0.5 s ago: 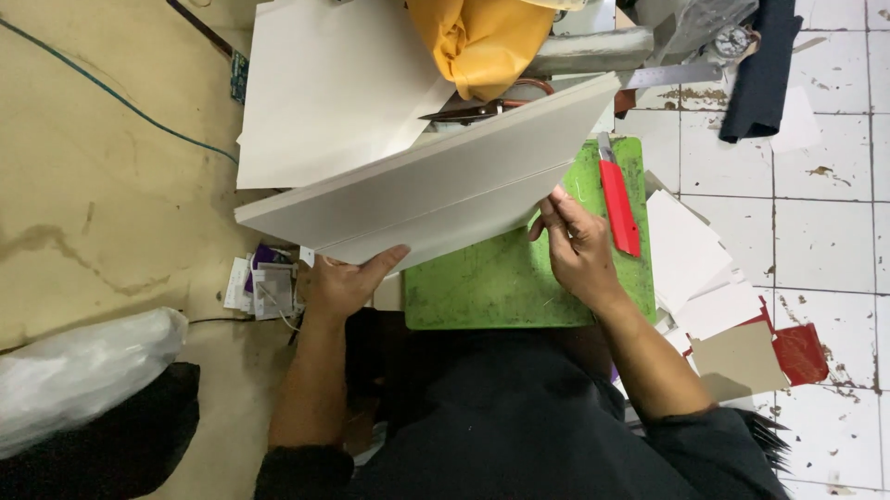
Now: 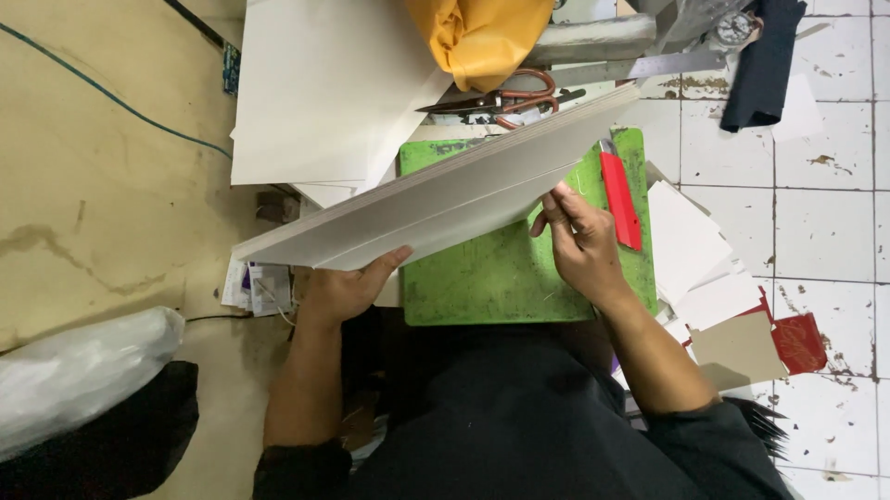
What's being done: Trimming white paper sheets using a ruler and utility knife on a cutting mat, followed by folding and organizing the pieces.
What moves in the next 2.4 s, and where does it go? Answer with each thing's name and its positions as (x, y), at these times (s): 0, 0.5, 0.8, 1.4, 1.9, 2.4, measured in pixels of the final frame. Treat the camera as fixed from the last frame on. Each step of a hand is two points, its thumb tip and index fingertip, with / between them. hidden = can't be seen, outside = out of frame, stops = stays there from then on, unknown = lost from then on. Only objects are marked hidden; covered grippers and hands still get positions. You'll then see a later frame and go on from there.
stack of large white paper sheets: (438, 194) (435, 195) (401, 195) (257, 153) (296, 145) (291, 151)
left hand: (393, 261)/(392, 248) (401, 250)/(404, 239) (392, 263)/(379, 241) (359, 273)/(334, 255) (380, 241)/(312, 221) (374, 270)/(376, 258)
right hand: (555, 205)/(548, 176) (555, 204)/(548, 177) (576, 190)/(564, 157) (494, 238)/(479, 234) (463, 260)/(461, 287) (502, 256)/(490, 236)

